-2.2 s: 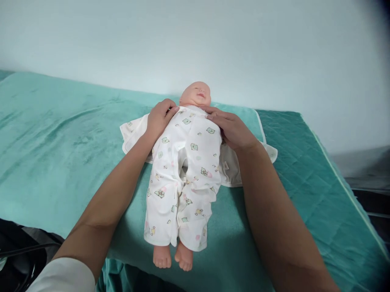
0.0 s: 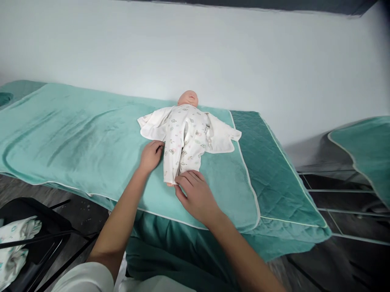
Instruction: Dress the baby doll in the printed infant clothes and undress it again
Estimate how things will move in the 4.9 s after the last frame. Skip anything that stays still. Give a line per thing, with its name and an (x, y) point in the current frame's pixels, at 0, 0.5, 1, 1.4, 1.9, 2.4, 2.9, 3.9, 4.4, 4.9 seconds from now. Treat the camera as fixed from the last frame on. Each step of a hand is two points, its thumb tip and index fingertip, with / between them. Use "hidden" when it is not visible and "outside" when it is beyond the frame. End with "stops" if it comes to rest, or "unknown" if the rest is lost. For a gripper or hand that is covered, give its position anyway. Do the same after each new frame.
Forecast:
left hand: (161, 147)/(167, 147) (164, 147)/(165, 151) (164, 147)/(165, 151) (164, 146)/(165, 150) (164, 148)/(167, 146) (167, 145)/(171, 140) (176, 140)/(178, 132) (166, 155)/(166, 158) (156, 136)/(156, 136) (149, 133)/(143, 131)
right hand: (177, 185)/(174, 187) (196, 180)/(193, 176) (193, 189)/(191, 183) (168, 185)/(167, 182) (174, 184)/(169, 185) (209, 151)/(201, 147) (196, 150)/(194, 148) (197, 156)/(195, 156) (224, 142)/(226, 143) (213, 126)/(215, 127)

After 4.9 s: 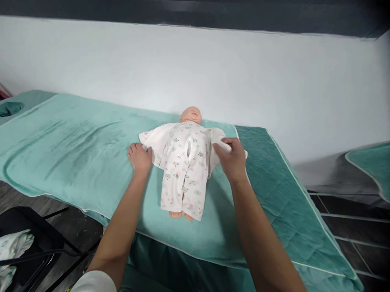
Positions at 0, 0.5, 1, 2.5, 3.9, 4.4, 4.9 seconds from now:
left hand: (149, 148)/(143, 146) (150, 148)/(148, 149) (180, 146)/(179, 148) (188, 120)/(190, 121) (190, 124)/(193, 122) (188, 124)/(195, 124) (191, 130)/(194, 131)
right hand: (215, 148)/(218, 148) (200, 134)/(201, 136) (193, 132)/(199, 138) (197, 123)/(197, 125) (194, 126)/(195, 123) (200, 126)/(195, 126) (194, 138)/(197, 133)

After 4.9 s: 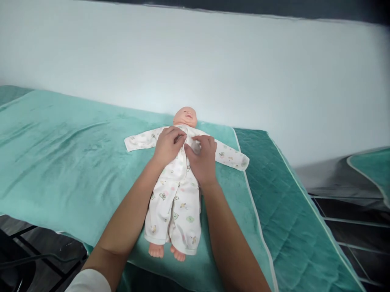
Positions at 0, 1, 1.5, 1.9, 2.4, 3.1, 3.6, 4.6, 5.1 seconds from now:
left hand: (184, 135)/(187, 137) (184, 139)/(184, 139) (184, 138)/(185, 139) (184, 138)/(184, 140) (188, 140)/(187, 143) (184, 139)/(185, 137) (183, 139)/(187, 137) (188, 150)/(183, 152) (189, 150)/(185, 155)
right hand: (187, 145)/(190, 139) (192, 141)/(190, 139) (191, 141)/(188, 138) (189, 143)/(188, 138) (186, 147)/(188, 140) (185, 147)/(187, 137) (187, 150)/(192, 148) (190, 151)/(191, 152) (186, 152)/(189, 151)

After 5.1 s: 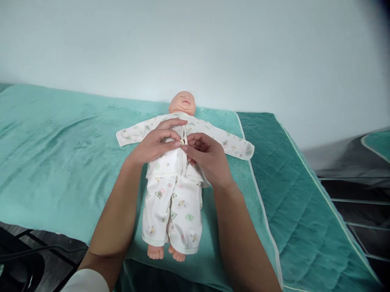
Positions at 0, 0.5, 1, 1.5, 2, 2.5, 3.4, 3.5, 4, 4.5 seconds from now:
left hand: (184, 143)/(181, 148) (183, 145)/(180, 153) (184, 148)/(181, 154) (182, 148)/(179, 149) (181, 133)/(187, 124) (183, 125)/(188, 118) (165, 126)/(170, 119) (149, 134)/(154, 122) (121, 141)/(123, 129) (118, 141)/(118, 132)
right hand: (181, 146)/(185, 143) (177, 151)/(183, 147) (177, 152)/(182, 149) (175, 151)/(184, 145) (188, 139)/(189, 140) (185, 140)/(182, 129) (198, 136)/(197, 127) (200, 137)/(200, 128) (223, 163)/(236, 148) (225, 163)/(233, 150)

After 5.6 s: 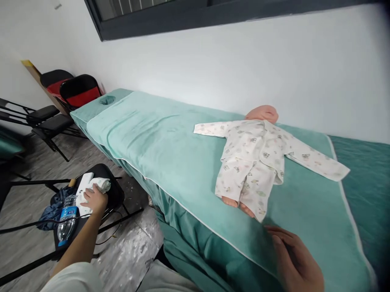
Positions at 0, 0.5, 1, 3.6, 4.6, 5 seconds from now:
white baby garment with teal prints: hidden (95, 179) (201, 173) outside stops
right hand: (271, 238)/(266, 235) (276, 239)/(269, 231) (205, 201)/(231, 166) (385, 161)/outside (275, 124)/(272, 120) (273, 124)/(271, 115)

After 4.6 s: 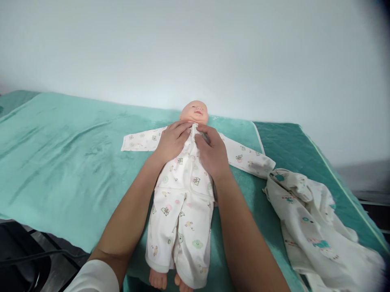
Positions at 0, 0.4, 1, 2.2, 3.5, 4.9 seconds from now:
left hand: (189, 129)/(197, 125) (189, 130)/(198, 126) (187, 132)/(200, 128) (194, 141)/(194, 141) (193, 140)/(195, 141) (194, 160)/(192, 162)
right hand: (198, 136)/(195, 129) (195, 136)/(193, 123) (197, 137)/(196, 125) (199, 136)/(199, 141) (198, 139)/(198, 142) (194, 163)/(196, 163)

